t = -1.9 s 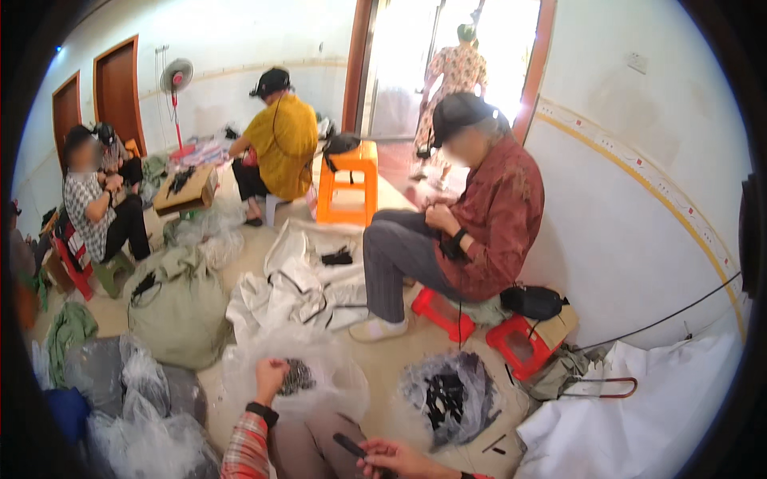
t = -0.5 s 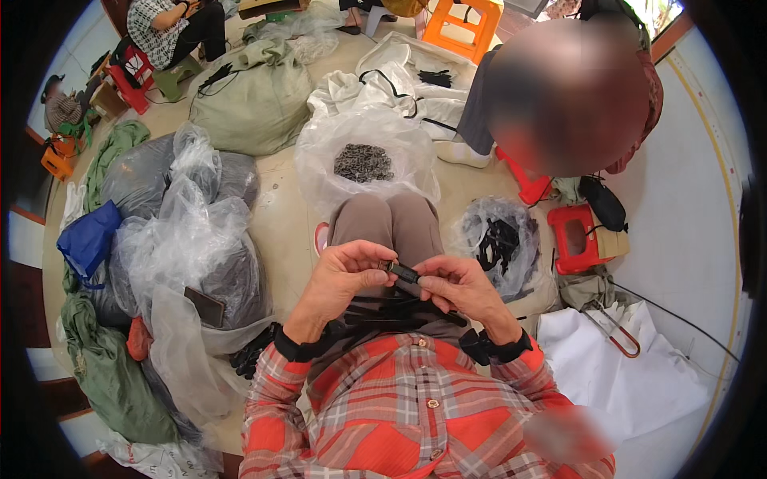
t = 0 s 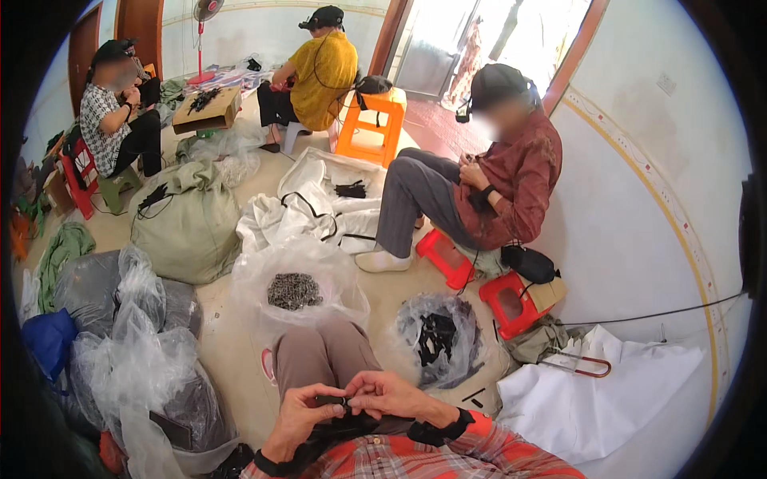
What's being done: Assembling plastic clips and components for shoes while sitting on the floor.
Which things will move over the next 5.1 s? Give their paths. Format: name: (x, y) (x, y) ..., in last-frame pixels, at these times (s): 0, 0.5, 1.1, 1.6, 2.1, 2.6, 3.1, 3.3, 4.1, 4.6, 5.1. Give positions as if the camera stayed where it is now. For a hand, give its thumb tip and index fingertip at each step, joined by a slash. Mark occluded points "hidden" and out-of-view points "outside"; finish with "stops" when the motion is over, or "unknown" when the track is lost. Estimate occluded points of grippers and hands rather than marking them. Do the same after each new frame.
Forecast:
black shoe strap: (336, 401) (343, 403) (345, 435) (342, 440) (346, 457) (352, 457) (353, 460) (347, 450) (356, 427) stops
small metal buckle: (346, 406) (351, 420) (356, 436) (354, 441) (356, 457) (364, 455) (366, 457) (359, 447) (352, 436) stops
left hand: (343, 409)/(344, 395) (340, 412)/(340, 397) (353, 442)/(351, 430) (350, 448)/(345, 436) (354, 463)/(350, 451) (363, 463)/(360, 450) (365, 462)/(362, 451) (358, 452)/(352, 442) (355, 442)/(348, 430) (344, 439)/(344, 430) (350, 431)/(350, 426)
right hand: (354, 401)/(346, 395) (356, 407)/(353, 406) (363, 435)/(365, 441) (365, 441)/(364, 448) (370, 454)/(366, 459) (371, 454)/(371, 459) (372, 455)/(371, 458) (368, 439)/(365, 434) (357, 422)/(359, 431) stops

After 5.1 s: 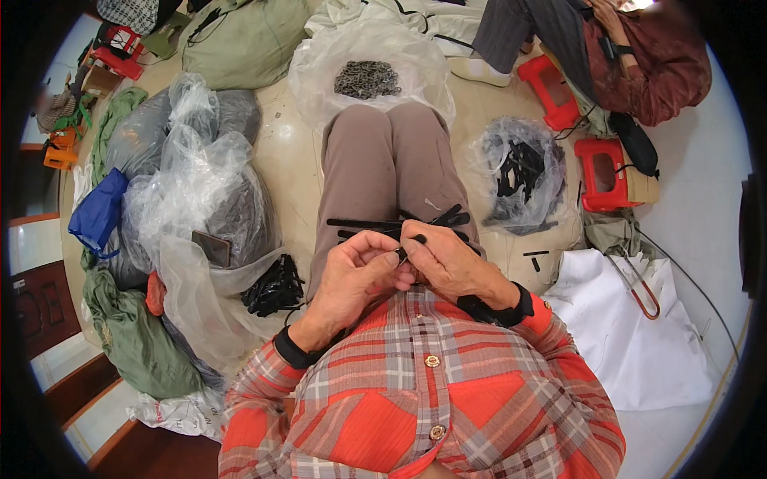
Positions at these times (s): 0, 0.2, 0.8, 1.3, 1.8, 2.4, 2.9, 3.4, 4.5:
black shoe strap: (407, 248) (410, 246) (409, 239) (395, 245) (402, 251) (398, 277) (398, 261) (402, 258) (409, 256)
right hand: (406, 246)/(409, 251) (411, 239)/(414, 252) (410, 232)/(416, 251) (405, 264)/(408, 256) (418, 260)/(418, 244) (401, 274)/(408, 260) (404, 277)/(408, 250) (404, 263)/(408, 250) (414, 264)/(408, 256)

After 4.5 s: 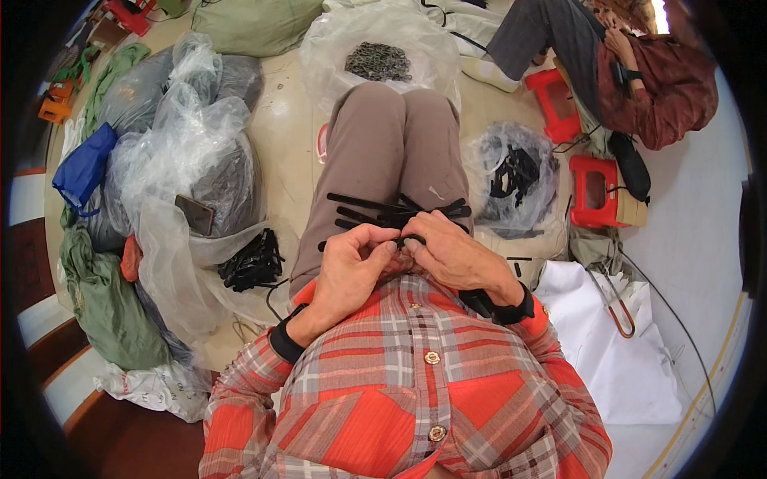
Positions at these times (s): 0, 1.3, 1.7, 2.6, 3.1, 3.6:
black shoe strap: (407, 239) (399, 249) (399, 248) (403, 257) (395, 261) (390, 240)
small metal buckle: (399, 242) hidden hidden (407, 257) (401, 262) hidden
left hand: (391, 243)/(398, 236) (390, 246)/(394, 232) (392, 245)/(402, 237) (395, 256)/(408, 246) (393, 259)/(402, 250) (390, 251)/(389, 226)
right hand: (412, 248)/(405, 240) (403, 263)/(411, 260) (409, 250)/(412, 227) (413, 264)/(409, 242) (410, 266)/(405, 243) (399, 255)/(407, 230)

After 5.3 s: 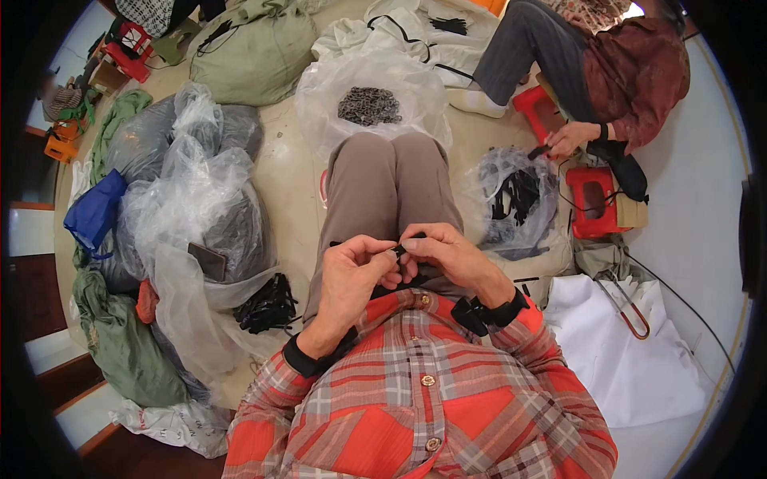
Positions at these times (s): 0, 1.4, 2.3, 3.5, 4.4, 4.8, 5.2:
black shoe strap: (400, 250) (400, 254) (397, 251) (402, 267) (400, 279) (397, 269) (395, 256)
small metal buckle: hidden hidden hidden hidden (401, 279) (401, 269) (408, 261)
left hand: (391, 250)/(396, 246) (391, 252)/(395, 247) (390, 256)/(390, 248) (396, 273)/(402, 262) (393, 278)/(401, 270) (390, 266)/(400, 256) (399, 270)/(400, 250)
right hand: (408, 243)/(400, 252) (408, 254)/(403, 256) (403, 264)/(406, 262) (405, 272)/(405, 257) (406, 283)/(403, 275) (409, 274)/(406, 263) (415, 268)/(411, 254)

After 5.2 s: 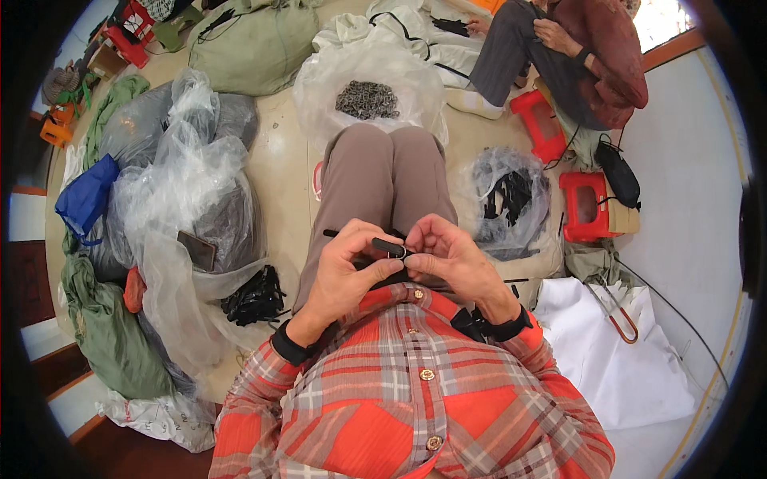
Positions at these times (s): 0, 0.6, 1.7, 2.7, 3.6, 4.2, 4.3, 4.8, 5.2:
black shoe strap: (389, 248) (390, 243) (390, 243) (408, 244) (412, 246) (392, 250) (392, 253) (386, 262) (390, 276)
small metal buckle: (403, 253) (399, 241) hidden (399, 247) (401, 250) (397, 245) (398, 249) (394, 253) (400, 268)
left hand: (393, 262)/(396, 241) (397, 254)/(388, 238) (372, 242)/(376, 238) (391, 250)/(390, 251) (400, 250)/(394, 256) (394, 248)/(386, 248) (395, 251)/(386, 250) (389, 252)/(391, 254) (397, 268)/(396, 267)
right hand: (410, 260)/(406, 247) (411, 251)/(408, 235) (397, 246)/(406, 240) (416, 242)/(406, 254) (419, 245)/(406, 252) (407, 273)/(409, 260) (410, 278)/(410, 260) (409, 252)/(406, 233) (405, 272)/(410, 261)

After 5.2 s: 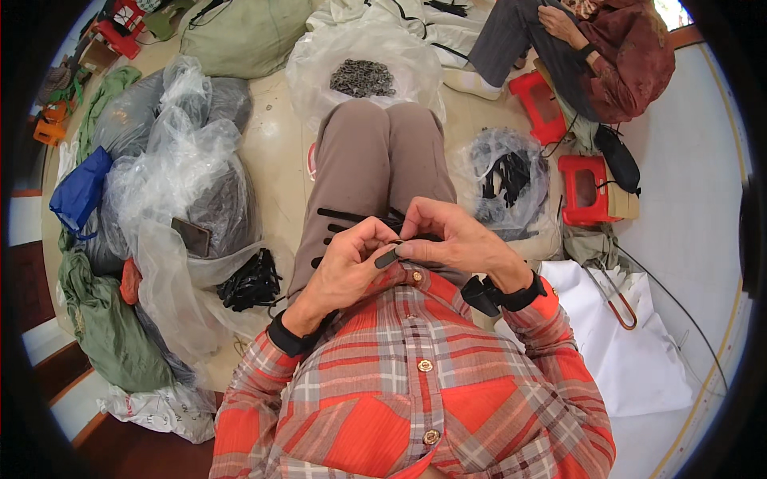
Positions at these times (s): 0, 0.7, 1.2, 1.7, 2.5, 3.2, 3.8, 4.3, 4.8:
black shoe strap: (388, 256) (396, 270) (391, 247) (386, 241) (384, 243) (388, 253) (375, 250) (392, 258) (394, 246)
small metal buckle: (398, 248) (406, 262) (408, 247) (399, 241) (396, 237) (404, 253) hidden hidden hidden
left hand: (396, 248)/(394, 247) (399, 264)/(405, 263) (394, 252)/(401, 242) (386, 242)/(402, 230) (396, 251)/(396, 228) (403, 265)/(408, 243) (397, 264)/(397, 250) (395, 262)/(404, 251) (379, 259)/(388, 251)
right hand: (403, 252)/(408, 240) (411, 267)/(414, 255) (417, 247)/(407, 234) (411, 240)/(399, 234) (409, 230)/(407, 224) (408, 244)/(404, 248) (398, 248)/(397, 258) (405, 261)/(400, 263) (416, 268)/(406, 256)

